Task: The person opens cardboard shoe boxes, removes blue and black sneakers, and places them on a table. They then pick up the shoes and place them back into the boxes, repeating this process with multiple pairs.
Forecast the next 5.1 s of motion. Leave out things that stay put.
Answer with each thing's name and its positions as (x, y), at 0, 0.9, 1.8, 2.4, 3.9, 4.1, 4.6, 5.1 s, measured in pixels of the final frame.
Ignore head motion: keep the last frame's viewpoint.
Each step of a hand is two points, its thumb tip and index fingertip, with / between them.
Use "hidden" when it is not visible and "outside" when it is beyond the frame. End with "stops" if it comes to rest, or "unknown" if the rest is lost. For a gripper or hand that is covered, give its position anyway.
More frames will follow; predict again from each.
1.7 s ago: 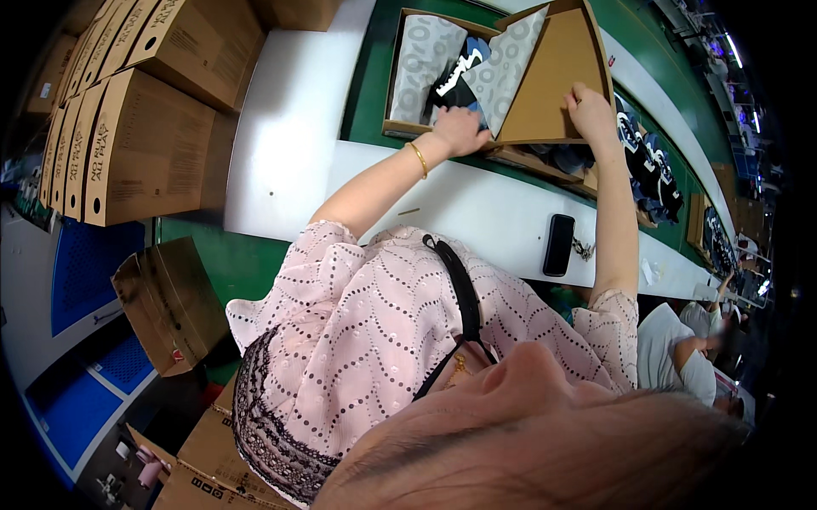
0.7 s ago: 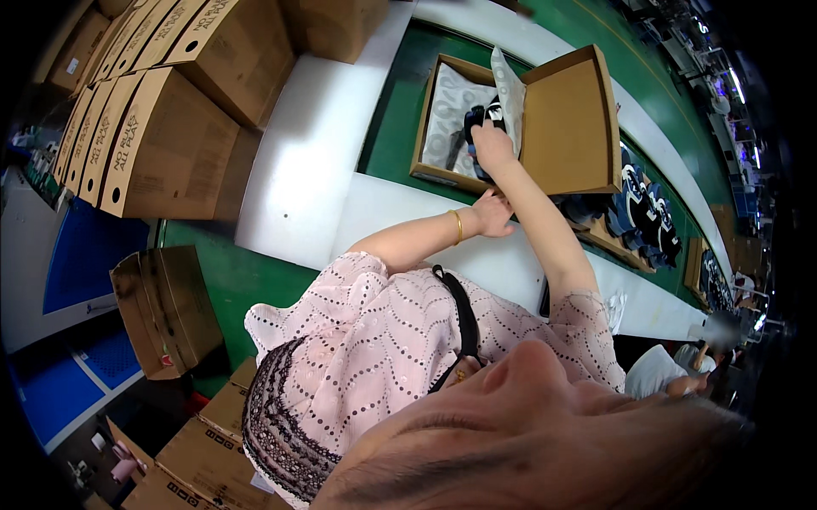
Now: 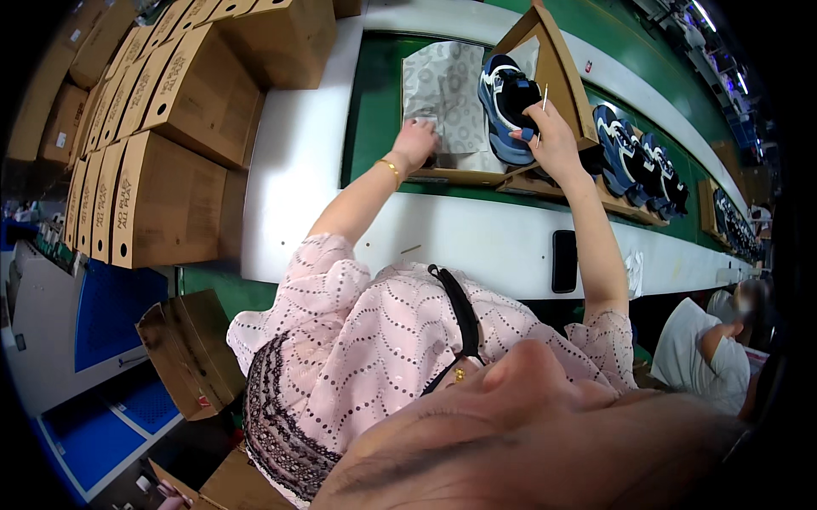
blue and black sneaker: (508, 108) (491, 87) (466, 79) (493, 82) (456, 123) stops
blue and black sneaker: hidden (429, 132) (440, 129) (366, 242) (370, 229) (369, 228) (589, 114) (555, 104)
white patterned tissue paper: (444, 99) (425, 75) (414, 72) (440, 106) hidden hidden hidden hidden
left hand: (426, 148)/(430, 139) (431, 149)/(424, 122) (456, 131)/(429, 111) (335, 249)/(345, 225) (332, 195)/(330, 187) (330, 192)/(330, 184) (304, 189)/(311, 193) (337, 187)/(338, 193)
right hand: (531, 132)/(530, 116) (488, 81)/(491, 59) (466, 79)/(464, 60) (501, 75)/(503, 59) (420, 242)/(411, 225) (418, 243)/(415, 226) (583, 168)/(598, 167) (564, 135)/(584, 125)

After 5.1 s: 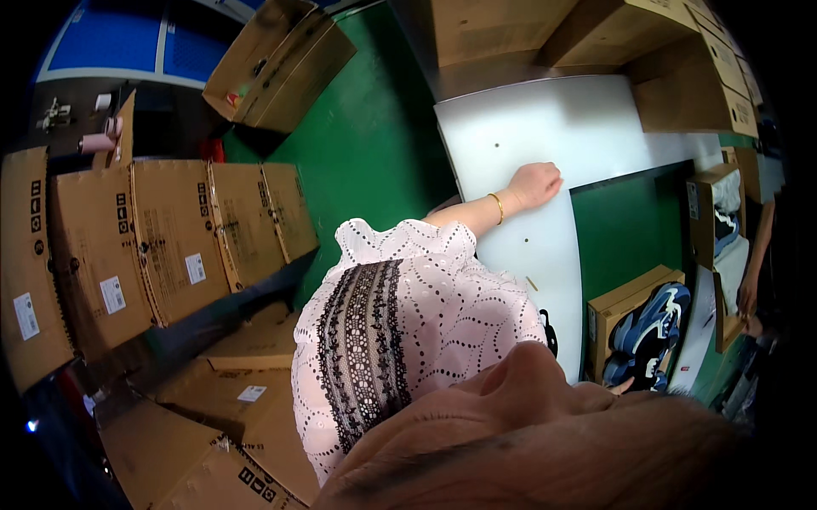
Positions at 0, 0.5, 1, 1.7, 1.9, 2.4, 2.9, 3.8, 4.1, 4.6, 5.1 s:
brown cardboard shoe box: (717, 242) (717, 242) (717, 242) (717, 242) (650, 300) (658, 387) (644, 437) (642, 407) stops
blue and black sneaker: (654, 347) (633, 374) stops
blue and black sneaker: hidden hidden hidden hidden hidden (646, 337) (645, 333) (646, 417) (645, 435) (638, 448) (634, 478)
blue and black sneaker: hidden hidden hidden hidden hidden hidden hidden hidden (610, 238) (607, 257) (619, 276)
white patterned tissue paper: hidden hidden hidden hidden hidden (650, 248) (650, 248) (655, 293) (653, 293) (664, 345) (651, 417)
left hand: (559, 182)/(552, 183) (562, 187)/(554, 188) (573, 206)/(566, 205) (598, 218)/(591, 217) (634, 235)/(618, 223) (605, 431)/(627, 406) (604, 433)/(623, 418) (612, 251)/(617, 250) (633, 215)/(632, 202) (606, 272)/(619, 260) (639, 297)/(632, 284)
right hand: (636, 378)/(645, 392) (549, 307)/(548, 304) (528, 321)/(541, 323) (519, 326)/(537, 333) (516, 324)/(534, 330) (592, 288)/(599, 288) (615, 294)/(616, 291) (635, 367)/(642, 375) (639, 388)/(645, 398) (634, 399)/(640, 408) (634, 435)/(638, 438)

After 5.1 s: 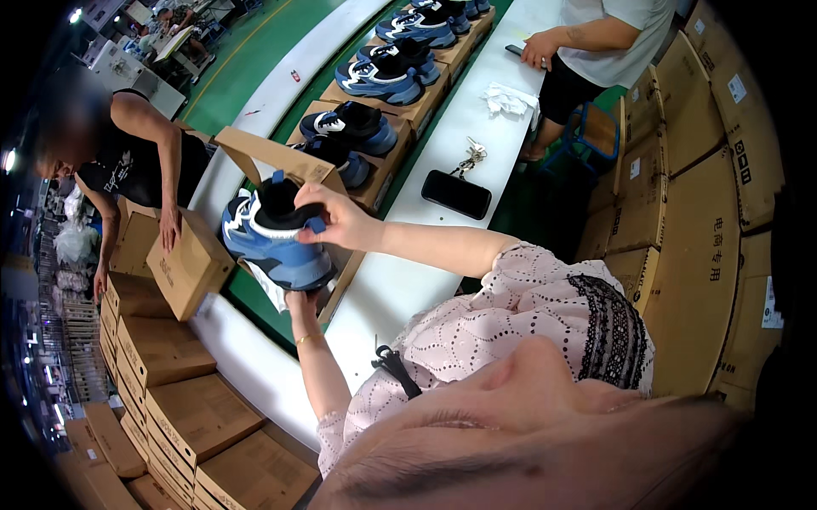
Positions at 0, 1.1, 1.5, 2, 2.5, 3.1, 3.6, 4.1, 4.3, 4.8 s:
brown cardboard shoe box: (189, 261) (189, 261) (242, 349) (244, 353) (225, 338) (243, 307) (270, 262) (259, 295) (262, 291) (255, 288)
blue and black sneaker: (277, 236) (268, 235) (287, 256) stops
blue and black sneaker: (306, 283) (378, 319) (374, 329) (366, 317) (303, 189) (345, 154) (345, 154) (345, 154) (356, 142) (243, 296)
white patterned tissue paper: hidden hidden hidden hidden hidden (257, 293) (276, 269) (271, 284) (269, 290) (263, 308)
left hand: (293, 266)/(298, 266) (315, 327)/(299, 318) (267, 411)/(289, 402) (277, 374)/(282, 366) (305, 320)/(301, 317) (302, 282)/(292, 278) (304, 299)/(287, 305) (293, 297)/(278, 293) (287, 299)/(273, 293) (268, 299)/(277, 272)
right hand: (299, 240)/(297, 215) (315, 241)/(304, 229) (400, 306)/(388, 293) (396, 301)/(391, 280) (345, 187)/(350, 170) (335, 310)/(329, 309) (338, 307)/(333, 300) (353, 200)/(358, 190) (395, 151)/(408, 131) (351, 267)/(353, 260)

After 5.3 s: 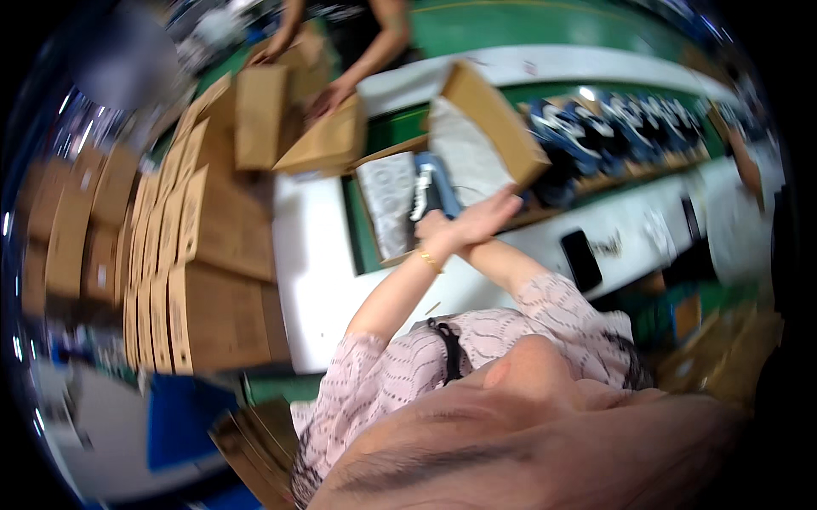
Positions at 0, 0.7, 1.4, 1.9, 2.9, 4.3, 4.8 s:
brown cardboard shoe box: (440, 172) (474, 193) stops
brown cardboard shoe box: (322, 140) (322, 140) (322, 140) (322, 140) (322, 140) (359, 194) (403, 174)
blue and black sneaker: (431, 191) (424, 172) (422, 173) (439, 165) (451, 135) (457, 192) (457, 192)
blue and black sneaker: hidden hidden (415, 205) (435, 220) (443, 300) (481, 175) (496, 173)
white patterned tissue paper: (389, 198) (396, 186) (398, 184) (407, 182) hidden hidden hidden
left hand: (513, 208)/(506, 184) (408, 221)/(403, 204) (429, 220)/(396, 209) (427, 209)/(427, 202) (388, 233)/(390, 232) (381, 237)/(380, 229) (454, 213)/(445, 202)
right hand: (424, 235)/(423, 232) (437, 187)/(445, 173) (466, 194)/(474, 180) (493, 186)/(498, 167) (490, 172)/(498, 158) (503, 203)/(507, 188) (380, 237)/(377, 233)

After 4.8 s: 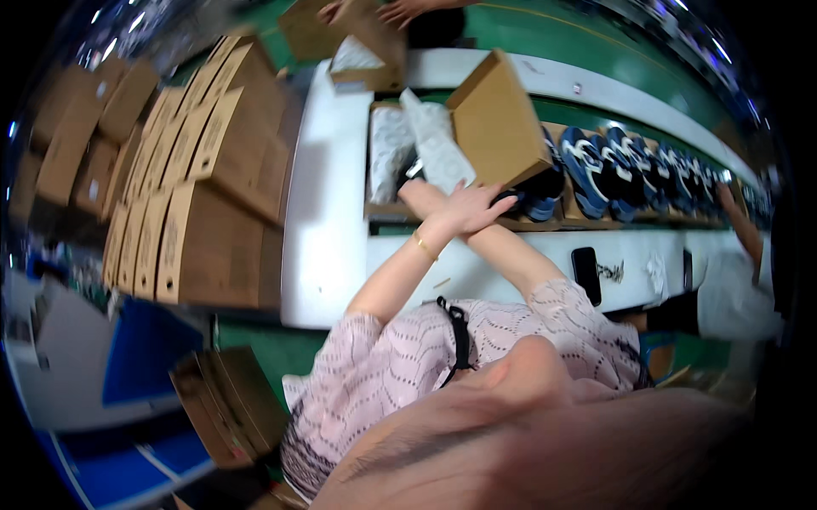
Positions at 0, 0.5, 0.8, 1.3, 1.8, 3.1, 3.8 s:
brown cardboard shoe box: (453, 147) (443, 155) (443, 155) (443, 155) (443, 155) (443, 155) (441, 170)
blue and black sneaker: (411, 172) (410, 172) (426, 161) (412, 181) (445, 150) (416, 148) (416, 148)
blue and black sneaker: hidden hidden (378, 202) (379, 212) (381, 224) (415, 250) (525, 150)
white patterned tissue paper: (396, 147) (396, 147) (398, 162) (459, 133) (459, 133) hidden hidden
left hand: (506, 198)/(493, 186) (395, 215)/(385, 219) (384, 211)/(373, 200) (393, 195)/(381, 186) (373, 230)/(376, 206) (406, 250)/(404, 242) (415, 218)/(405, 209)
right hand: (410, 206)/(406, 201) (415, 192)/(416, 189) (421, 164)/(428, 153) (439, 195)/(444, 179) (501, 169)/(502, 152) (455, 254)/(453, 236) (539, 193)/(541, 184)

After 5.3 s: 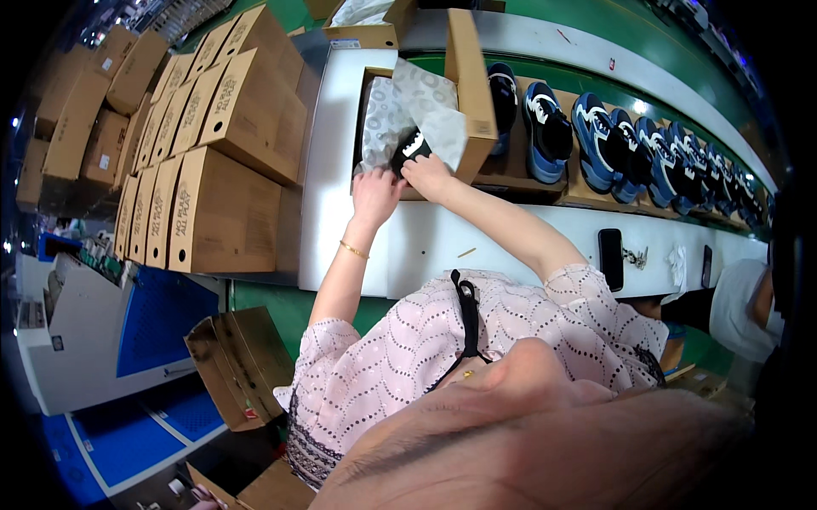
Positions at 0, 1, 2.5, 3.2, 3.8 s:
brown cardboard shoe box: (428, 121) (444, 141) stops
blue and black sneaker: (411, 150) (415, 145) (461, 105) (449, 124) (449, 124)
blue and black sneaker: hidden hidden (432, 226) (439, 216) (416, 137)
black smartphone: (610, 259) (610, 259) (610, 259) (601, 255) (596, 250)
white patterned tissue paper: (389, 121) (374, 70) (395, 83) hidden hidden
left hand: (407, 180)/(396, 180) (377, 144)/(360, 139) (344, 154)/(352, 154) (403, 229)/(418, 185) (379, 148)/(398, 118)
right hand: (421, 185)/(411, 178) (448, 175)/(453, 153) (487, 148)/(491, 131) (593, 276)/(617, 260) (588, 270)/(613, 250)

